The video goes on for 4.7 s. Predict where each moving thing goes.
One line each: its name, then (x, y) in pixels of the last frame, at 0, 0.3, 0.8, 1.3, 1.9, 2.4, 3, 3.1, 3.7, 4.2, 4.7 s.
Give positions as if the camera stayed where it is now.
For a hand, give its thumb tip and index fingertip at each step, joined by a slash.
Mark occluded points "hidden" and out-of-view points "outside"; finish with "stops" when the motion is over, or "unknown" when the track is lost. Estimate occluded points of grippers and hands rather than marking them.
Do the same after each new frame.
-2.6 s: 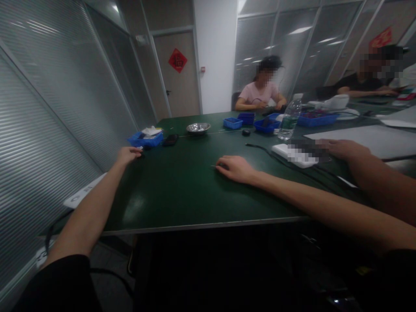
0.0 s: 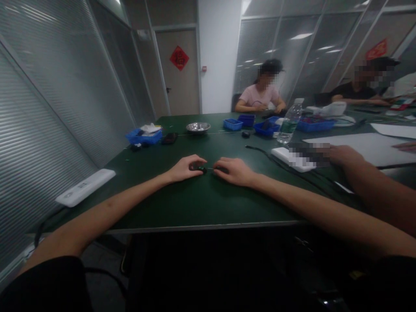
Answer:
small black plastic part: (200, 168) (200, 169) (198, 170) (199, 171) (199, 171) (200, 173) (199, 170) (199, 170) (160, 151) (149, 151) (149, 151)
thin metal hand tool: (214, 169) (214, 170) (212, 171) (212, 172) (213, 172) (210, 172) (221, 163) (220, 163) (219, 166) stops
left hand: (203, 173)/(207, 165) (202, 173)/(205, 170) (201, 174)/(204, 171) (201, 175)/(203, 172) (201, 175)/(203, 172) (201, 178)/(206, 172) (201, 174)/(206, 167) (201, 174)/(207, 170) (163, 154)/(164, 150) (152, 152)/(151, 150) (151, 151)/(152, 152)
right hand: (216, 173)/(214, 170) (216, 174)/(213, 171) (214, 175)/(212, 171) (214, 175)/(211, 172) (214, 176)/(211, 172) (210, 174)/(206, 171) (220, 165)/(219, 164) (219, 166)/(218, 164) (218, 167)/(218, 166) stops

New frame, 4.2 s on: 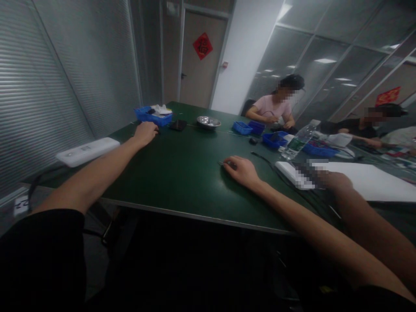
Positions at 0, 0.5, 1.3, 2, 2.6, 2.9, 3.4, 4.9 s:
small black plastic part: (157, 132) (157, 131) (164, 135) (206, 162) (208, 165) (209, 166) (208, 164) (205, 161)
thin metal hand tool: (226, 165) (224, 164) (223, 165) (222, 167) (220, 168) (218, 169) (223, 162) (221, 164)
left hand: (161, 133)/(159, 131) (160, 132)/(160, 134) (166, 136)/(167, 136) (208, 167)/(215, 158) (209, 170)/(210, 166) (209, 171)/(212, 168) (208, 170)/(215, 160) (207, 163)/(207, 161)
right hand: (225, 166)/(224, 164) (225, 166)/(224, 165) (224, 166)/(223, 165) (222, 171)/(219, 168) (221, 172)/(217, 169) (218, 174)/(214, 169) (224, 164)/(222, 163) (221, 167)/(219, 165)

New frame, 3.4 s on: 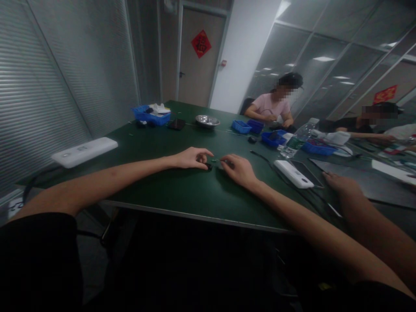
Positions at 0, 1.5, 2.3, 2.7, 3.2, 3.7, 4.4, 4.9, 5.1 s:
small black plastic part: (207, 164) (204, 160) (208, 163) (204, 158) (159, 131) (149, 129) (145, 128) hidden hidden
left hand: (207, 170)/(214, 159) (206, 163)/(206, 161) (210, 166)/(212, 165) (205, 160)/(209, 160) (160, 135)/(163, 133) (148, 133)/(152, 131) (144, 129)/(146, 126) stops

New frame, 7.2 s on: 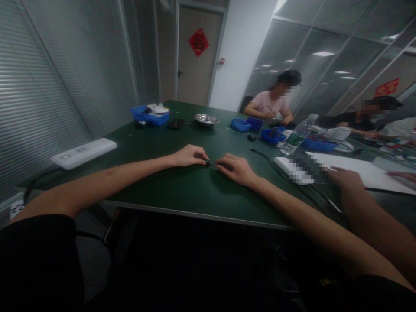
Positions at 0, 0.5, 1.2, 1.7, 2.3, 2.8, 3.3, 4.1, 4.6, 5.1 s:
small black plastic part: (205, 162) (208, 163) (209, 164) (204, 159) (208, 160) (203, 156) (162, 133) hidden hidden hidden
thin metal hand tool: (218, 164) (217, 165) (217, 161) (223, 157) stops
left hand: (206, 165)/(208, 162) (208, 167)/(211, 165) (209, 169)/(214, 163) (206, 163)/(210, 155) (213, 165)/(215, 163) (206, 160)/(208, 158) (165, 137)/(166, 134) (157, 136)/(153, 136) (159, 137)/(157, 134) (157, 136)/(155, 132)
right hand: (219, 168)/(215, 164) (218, 170)/(213, 166) (216, 164)/(213, 163) (223, 159)/(221, 159) stops

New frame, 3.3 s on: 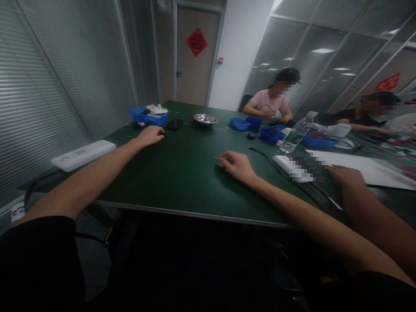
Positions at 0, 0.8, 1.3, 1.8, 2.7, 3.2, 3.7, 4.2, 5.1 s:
small black plastic part: (161, 133) hidden hidden hidden hidden hidden (206, 162) stops
left hand: (164, 137)/(165, 135) (156, 137)/(152, 136) (158, 137)/(156, 135) (156, 136)/(154, 133) (153, 135)/(151, 133) (169, 139)/(168, 134) (207, 168)/(210, 164) stops
right hand: (222, 160)/(221, 160) (221, 160)/(220, 160) (221, 161)/(220, 160) (221, 161)/(220, 161) (221, 162)/(219, 161) (220, 162)/(219, 161) (218, 167)/(216, 167) (220, 166)/(218, 166) (217, 168)/(215, 166)

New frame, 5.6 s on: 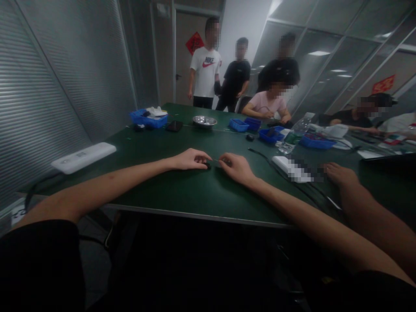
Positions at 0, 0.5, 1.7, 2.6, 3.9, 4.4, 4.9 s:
small black plastic part: (206, 164) (207, 164) (148, 132) (147, 133) (148, 133) (196, 154) (204, 161)
left hand: (207, 169)/(212, 163) (212, 169)/(214, 167) (149, 137)/(152, 130) (147, 134)/(148, 131) (148, 134)/(148, 134) (196, 155)/(199, 154) (204, 163)/(207, 162)

